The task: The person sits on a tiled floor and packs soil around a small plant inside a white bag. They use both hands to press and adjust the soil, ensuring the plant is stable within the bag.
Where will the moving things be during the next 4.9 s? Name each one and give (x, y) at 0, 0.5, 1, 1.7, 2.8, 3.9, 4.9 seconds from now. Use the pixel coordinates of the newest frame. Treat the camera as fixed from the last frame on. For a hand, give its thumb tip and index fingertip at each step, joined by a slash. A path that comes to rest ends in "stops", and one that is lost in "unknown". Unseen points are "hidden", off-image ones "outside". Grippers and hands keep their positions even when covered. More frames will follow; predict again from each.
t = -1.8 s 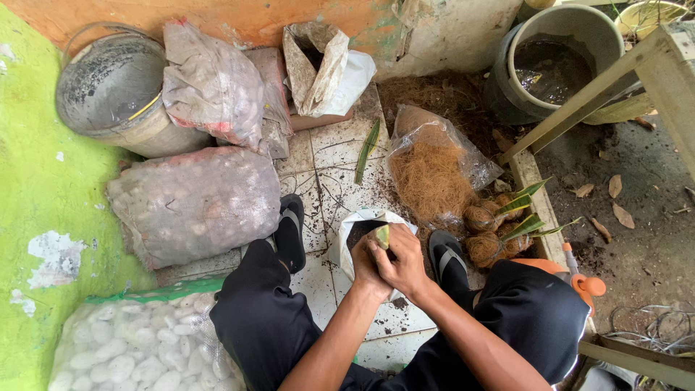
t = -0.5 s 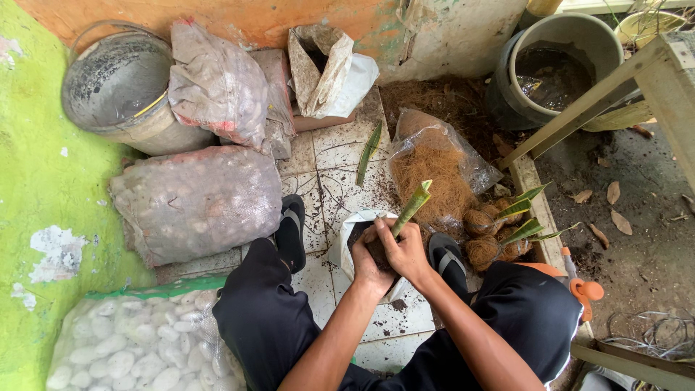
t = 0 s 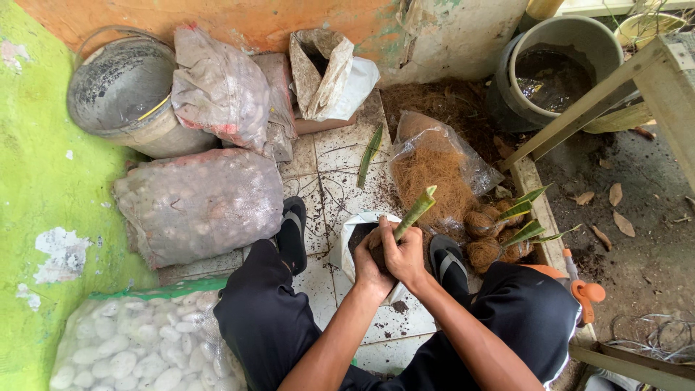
left hand: (374, 232)/(381, 235) (366, 231)/(384, 229) (373, 231)/(381, 231) (360, 223)/(379, 211) (362, 222)/(379, 217) (361, 221)/(386, 217) (361, 226)/(390, 213)
right hand: (382, 222)/(376, 240) (395, 217)/(382, 232) (381, 228)/(371, 233) (370, 225)/(362, 225) (372, 231)/(365, 229) (381, 234)/(375, 224) (388, 225)/(382, 231)

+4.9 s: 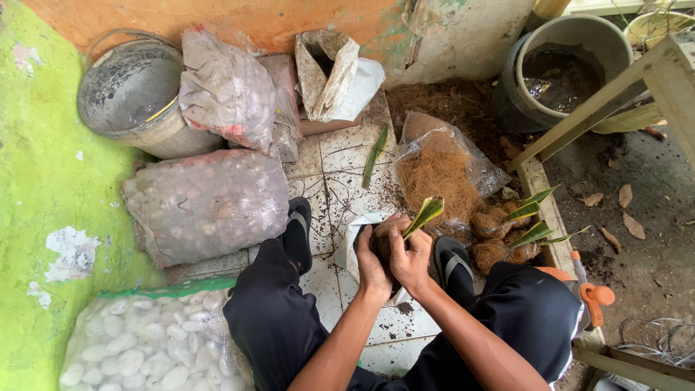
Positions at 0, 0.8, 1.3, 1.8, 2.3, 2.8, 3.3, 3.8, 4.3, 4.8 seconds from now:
left hand: (366, 227)/(395, 214) (364, 229)/(386, 214) (357, 231)/(382, 220) (358, 226)/(375, 226) (358, 224)/(377, 220) (364, 226)/(392, 210) (359, 226)/(378, 219) (362, 226)/(379, 220) (366, 227)/(375, 229) (373, 227)/(382, 231)
right hand: (393, 226)/(387, 232) (398, 217)/(387, 228) (376, 225)/(371, 231) (366, 237)/(364, 235) (362, 259)/(366, 221) (374, 241)/(377, 242) (370, 239)/(373, 237) (366, 235)/(367, 232) (371, 232)/(367, 238) (384, 223)/(378, 241)

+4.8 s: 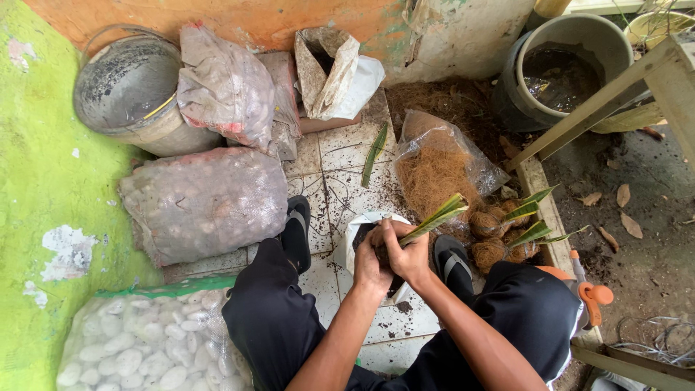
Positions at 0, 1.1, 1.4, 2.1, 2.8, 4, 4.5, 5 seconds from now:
snake plant with soil ball: (393, 245) (393, 242) (384, 239) (373, 243) (372, 251) (374, 250) (374, 255) (376, 247)
left hand: (373, 226)/(382, 230) (363, 232)/(381, 227) (352, 234)/(379, 221) (350, 234)/(368, 229) (356, 239)/(371, 237) (356, 236)/(369, 234) (362, 239)/(374, 240) (359, 234)/(385, 226)
right hand: (384, 222)/(378, 240) (388, 220)/(381, 236) (381, 216)/(370, 234) (364, 230)/(359, 238) (361, 236)/(361, 237) (364, 235)/(354, 241) (358, 241)/(354, 244) (359, 241)/(360, 245)

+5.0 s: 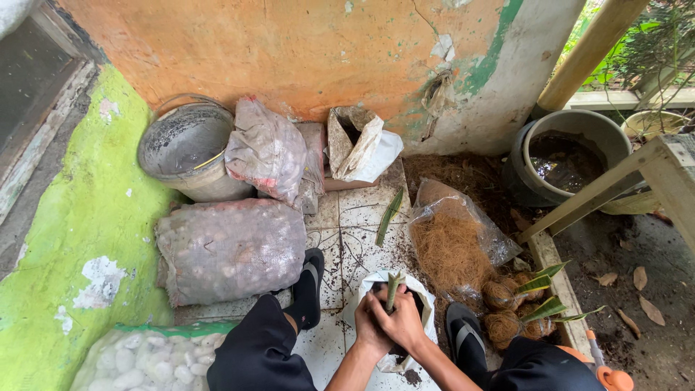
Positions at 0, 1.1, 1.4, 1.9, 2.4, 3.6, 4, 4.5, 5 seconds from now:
snake plant with soil ball: (387, 308) (394, 305) (389, 307) (385, 297) (392, 318) (400, 316) (402, 311) (397, 317) (402, 318)
left hand: (370, 294)/(397, 288) (365, 297)/(381, 292) (370, 290)/(388, 286) (372, 283)/(385, 283) (367, 306)/(389, 297) (389, 298)/(403, 302) (391, 295)/(403, 302) (380, 301)/(398, 303) (387, 304)/(396, 306)
right hand: (370, 300)/(372, 304) (388, 281)/(386, 294) (381, 288)/(381, 300) (372, 287)/(378, 272) (374, 311)/(385, 304) (400, 302)/(400, 296) (415, 304)/(408, 289) (409, 302)/(408, 298) (396, 303)/(397, 301)

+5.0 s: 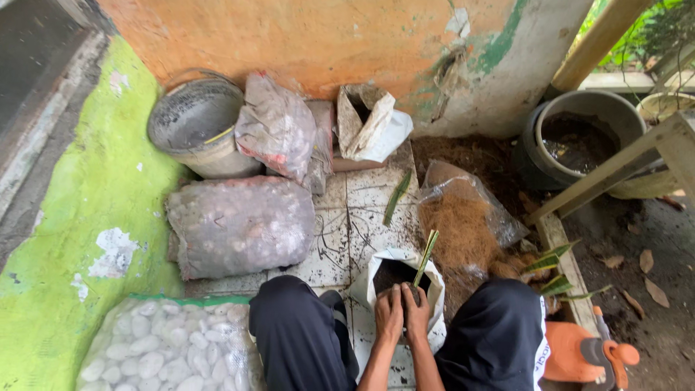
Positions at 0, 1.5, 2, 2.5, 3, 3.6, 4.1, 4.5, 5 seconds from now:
snake plant with soil ball: (409, 295) (398, 302) (393, 302) (406, 297) (397, 295) (401, 298) (413, 297) stops
left hand: (395, 281)/(404, 284) (406, 289)/(400, 289) (393, 287)/(397, 290) (376, 278)/(395, 280) (384, 282)/(399, 284) (380, 273)/(390, 272) (407, 322)/(399, 306) (405, 316)/(394, 303) (395, 285)/(402, 292)
right hand: (404, 280)/(405, 279) (419, 288)/(408, 274) (418, 287)/(402, 279) (394, 291)/(403, 290) (387, 292)/(402, 284) (414, 287)/(409, 286) (427, 288)/(423, 289) stops

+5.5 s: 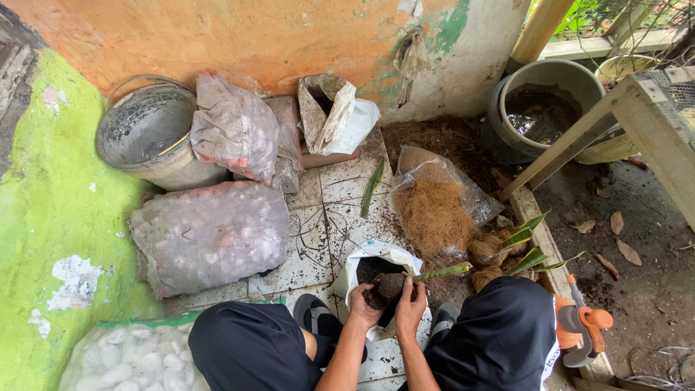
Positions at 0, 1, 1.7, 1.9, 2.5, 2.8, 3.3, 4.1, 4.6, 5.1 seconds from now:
snake plant with soil ball: (395, 285) (399, 283) (387, 288) (382, 289) (379, 291) (378, 290) (373, 295) (391, 296) (389, 293) (392, 284)
right hand: (409, 276)/(405, 276) (413, 275)/(413, 273) (396, 276)/(395, 272) (384, 280)/(383, 277) (376, 282)/(378, 278) (373, 284)/(376, 280) (366, 282)/(370, 282) (386, 278)/(387, 283) (385, 274)/(386, 278) (387, 265)/(383, 274)

